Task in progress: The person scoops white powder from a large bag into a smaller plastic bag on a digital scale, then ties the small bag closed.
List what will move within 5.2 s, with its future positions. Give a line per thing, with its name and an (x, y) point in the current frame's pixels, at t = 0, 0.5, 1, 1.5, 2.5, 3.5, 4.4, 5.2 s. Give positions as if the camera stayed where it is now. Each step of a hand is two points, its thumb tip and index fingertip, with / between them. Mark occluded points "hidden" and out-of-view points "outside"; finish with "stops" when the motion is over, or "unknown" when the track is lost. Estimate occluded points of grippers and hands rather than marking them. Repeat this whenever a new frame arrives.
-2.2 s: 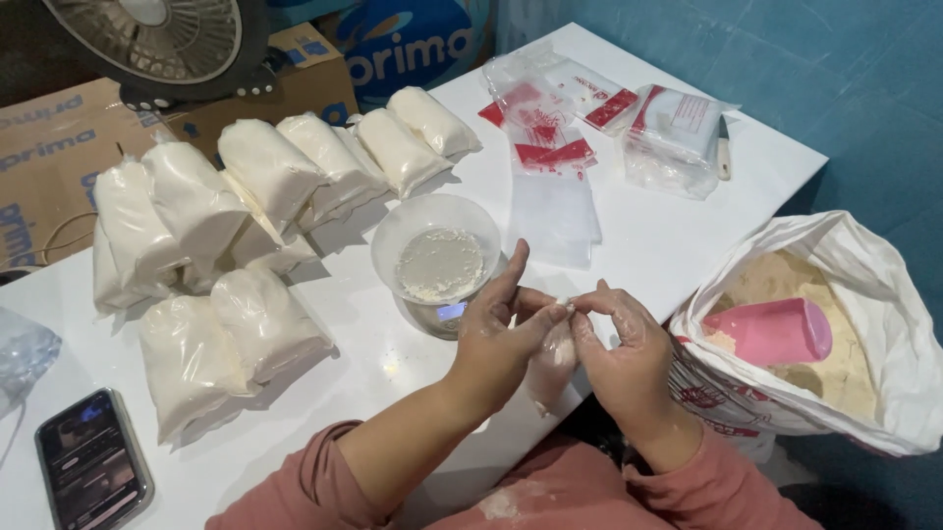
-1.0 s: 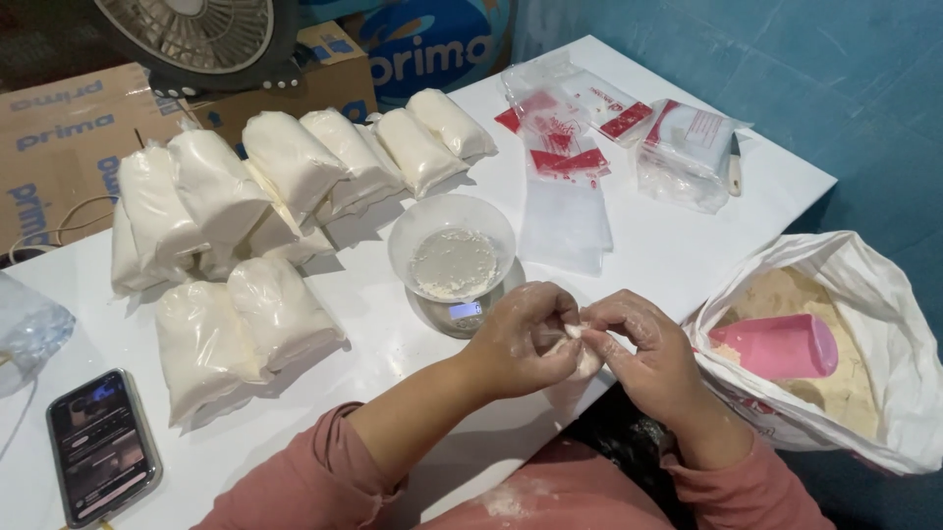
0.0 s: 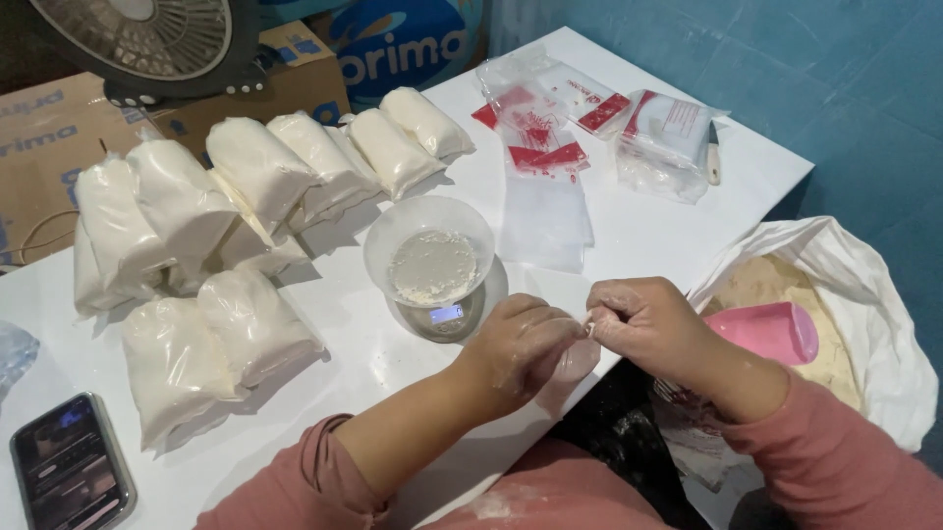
small plastic bag of white powder: (570, 368) (575, 367) (567, 371) (568, 371) (564, 338) (519, 297) (241, 306) (175, 325)
left hand: (574, 340)/(582, 333) (571, 340)/(577, 329) (573, 340)/(561, 331) (576, 349)/(557, 346) (580, 389)/(562, 315) (458, 308)/(477, 288) (152, 315)/(127, 303) (575, 250)/(546, 188)
right hand: (591, 313)/(594, 331) (599, 312)/(611, 337) (570, 324)/(590, 350) (577, 315)/(604, 370) (559, 354)/(584, 278) (505, 350)/(490, 285) (165, 369)/(206, 295) (516, 272)/(505, 226)

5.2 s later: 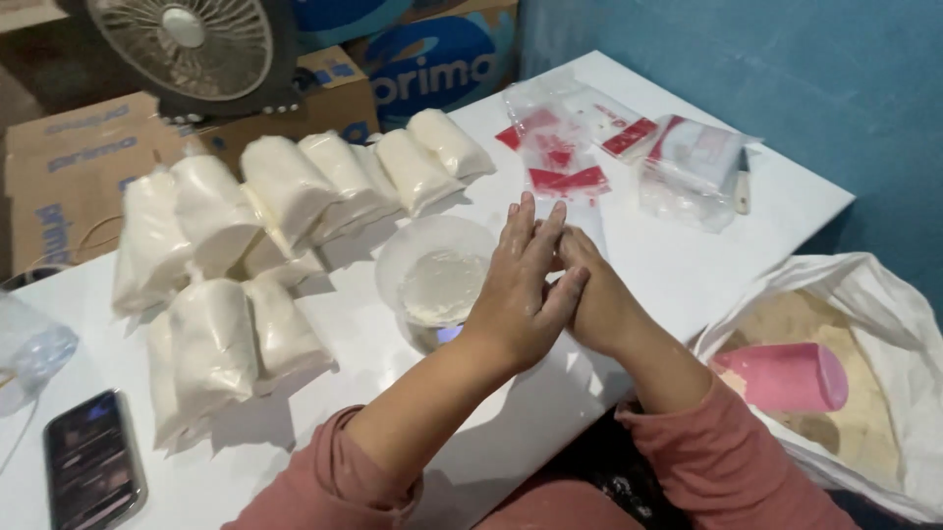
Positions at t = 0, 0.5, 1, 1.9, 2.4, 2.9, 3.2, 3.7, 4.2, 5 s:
flat bag packet with red stripe: (610, 122) (610, 122) (598, 104) (598, 124) (605, 131) (603, 129) (596, 130) (598, 130) (584, 123) (584, 123)
open red-topped packet of clear bags: (570, 199) (570, 199) (555, 200) (554, 209) (555, 215) (546, 207) stops
left hand: (581, 273)/(556, 210) (637, 195)/(605, 166) (636, 212)/(606, 178) (619, 213)/(595, 183) (625, 215)/(595, 192) (623, 242)/(602, 208) (627, 241)/(602, 208) (632, 247)/(602, 210) (619, 241)/(601, 207) (593, 238)/(587, 207)
right hand: (525, 292)/(517, 245) (600, 199)/(599, 166) (599, 122)/(608, 104) (584, 145)/(573, 134) (621, 196)/(600, 184) (609, 169)/(592, 154) (617, 171)/(604, 176) (593, 180)/(592, 182) (610, 193)/(599, 170) (597, 154)/(623, 131)

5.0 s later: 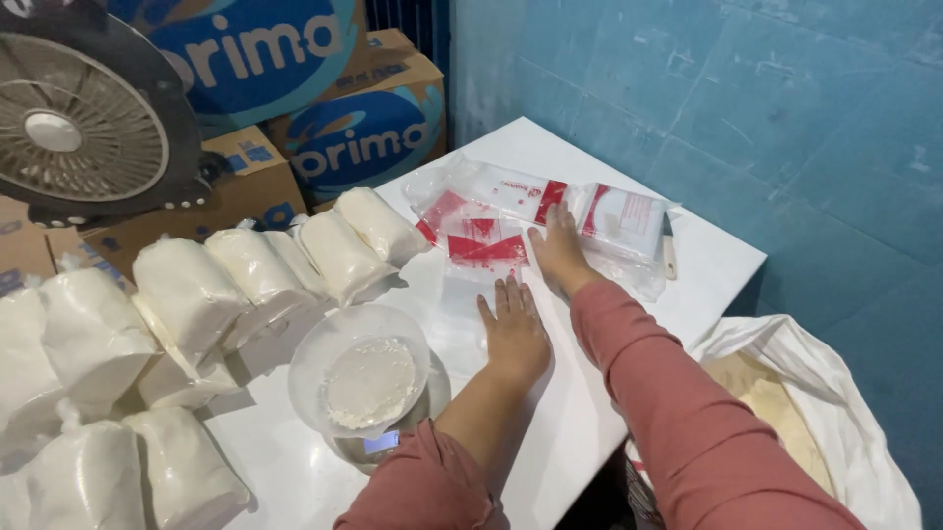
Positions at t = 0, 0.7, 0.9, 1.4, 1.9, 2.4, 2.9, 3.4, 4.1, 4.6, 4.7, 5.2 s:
small knife with pale handle: (669, 247) (669, 247) (669, 247) (669, 247) (669, 247) (669, 247) (678, 237) (690, 255) stops
left hand: (531, 322)/(523, 288) (529, 313)/(520, 280) (547, 295)/(534, 258) (564, 363)/(536, 337) (549, 342)/(518, 315) (581, 379)/(553, 348) (587, 385)/(561, 349) (637, 351)/(619, 302) (590, 324)/(568, 279) (507, 323)/(489, 278) (508, 320)/(490, 277) (530, 335)/(518, 306)
right hand: (529, 231)/(552, 206) (540, 279)/(534, 260) (532, 320)/(522, 295) (540, 254)/(555, 237) (536, 330)/(518, 305) (688, 273)/(679, 264) (666, 272)/(667, 250) (691, 271)/(700, 251) (578, 372)/(574, 335) (568, 309)/(558, 281) (537, 315)/(525, 287) (536, 479)/(524, 452)

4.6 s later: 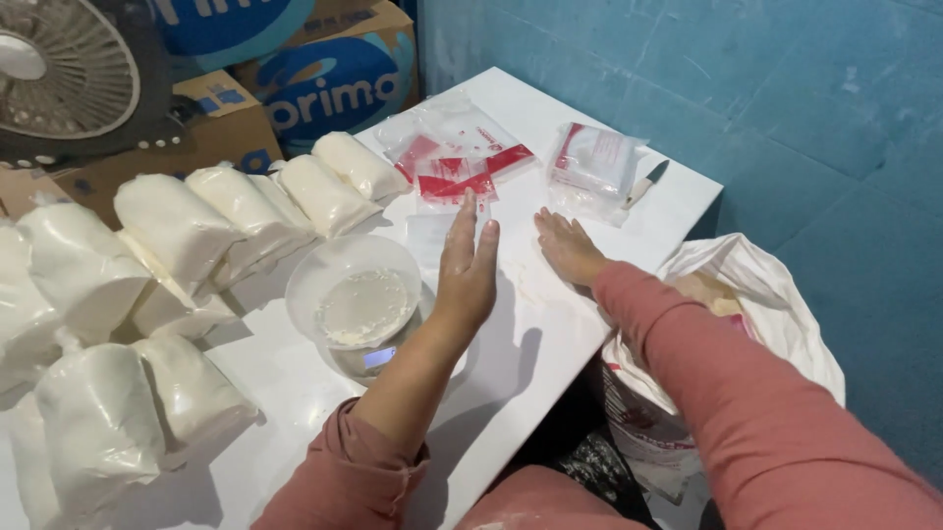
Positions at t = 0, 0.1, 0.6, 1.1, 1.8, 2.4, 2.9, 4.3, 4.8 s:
large white sack of powder: (722, 346) (722, 346) (722, 346) (722, 346) (722, 346) (722, 346) (722, 346) (749, 336) (749, 334)
left hand: (490, 225)/(471, 193) (491, 221)/(472, 192) (511, 242)/(498, 225) (535, 306)/(518, 286) (543, 340)/(526, 298) (597, 383)/(598, 350) (561, 352)/(613, 321) (650, 349)/(664, 330) (644, 312)/(657, 303)
right hand: (543, 244)/(533, 220) (515, 248)/(502, 224) (521, 370)/(509, 356) (632, 319)/(617, 291) (633, 392)/(590, 403) (594, 367)/(587, 378) (590, 360)/(588, 369) (695, 363)/(691, 357) (729, 358)/(726, 375)

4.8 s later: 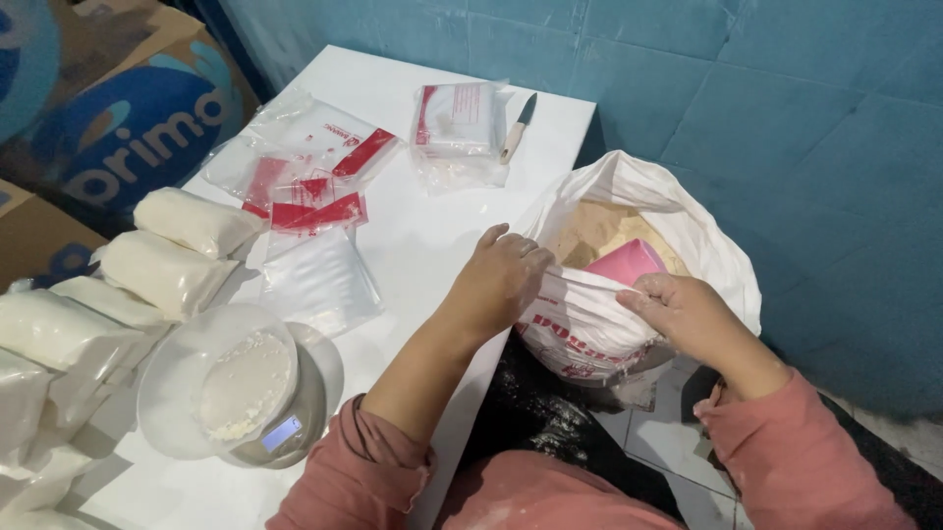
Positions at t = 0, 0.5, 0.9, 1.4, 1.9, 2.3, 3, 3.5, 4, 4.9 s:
large white sack of powder: (637, 269) (635, 268) (630, 269) (636, 270) (636, 271) (623, 278) (602, 288) (562, 360) stops
translucent plastic bowl: (218, 380) (218, 380) (218, 380) (218, 380) (218, 380) (218, 380) (218, 380) (218, 380) (232, 372) (237, 392)
left hand: (534, 280)/(546, 264) (535, 289)/(548, 286) (543, 280)/(544, 276) (536, 274)/(549, 267) (581, 354)/(573, 356) (555, 395)/(551, 383) (558, 369)/(569, 322) (227, 370)/(185, 326) (150, 401)/(136, 381) (150, 396)/(124, 388)
right hand: (627, 297)/(631, 312) (631, 313)/(637, 315) (635, 301)/(633, 306) (653, 308)/(664, 322) (660, 364)/(650, 365) (626, 395)/(631, 395) (584, 371)/(579, 349) (392, 389)/(370, 348) (279, 342)/(271, 300) (284, 332)/(282, 307)

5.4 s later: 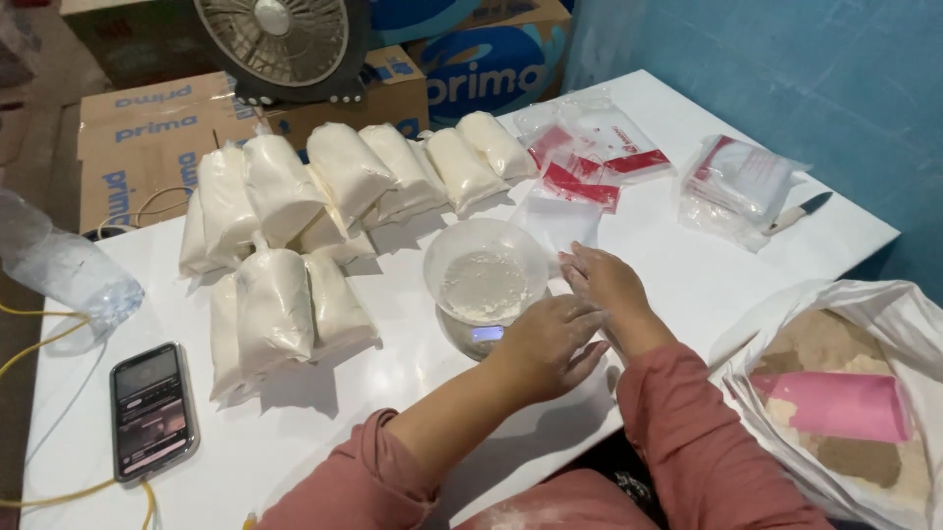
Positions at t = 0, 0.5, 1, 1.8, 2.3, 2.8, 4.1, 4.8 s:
open red-topped packet of clear bags: (567, 216) (565, 225) (564, 236) (555, 228) (559, 222) (557, 214) (650, 242) (650, 242)
single empty clear plastic bag: hidden hidden (619, 252) (685, 331) (605, 314) (569, 246) (595, 342) (604, 358)
translucent plastic bowl: (485, 272) (485, 272) (485, 272) (485, 272) (485, 272) (485, 272) (485, 272) (533, 276)
digital kitchen scale: (486, 330) (486, 330) (486, 330) (486, 330) (486, 330) (486, 330) (486, 330) (526, 335)
left hand: (601, 344)/(604, 316) (610, 357)/(598, 300) (608, 358)/(597, 303) (607, 336)/(585, 296) (589, 318)/(578, 281) (588, 328)/(577, 277) (440, 212)/(408, 210) (500, 226)/(473, 242)
right hand: (565, 271)/(565, 260) (592, 260)/(594, 274) (664, 207)/(644, 205) (763, 279)/(751, 278) (580, 262)/(577, 245) (556, 223)/(591, 216) (547, 257)/(557, 277) (566, 265)/(566, 302)

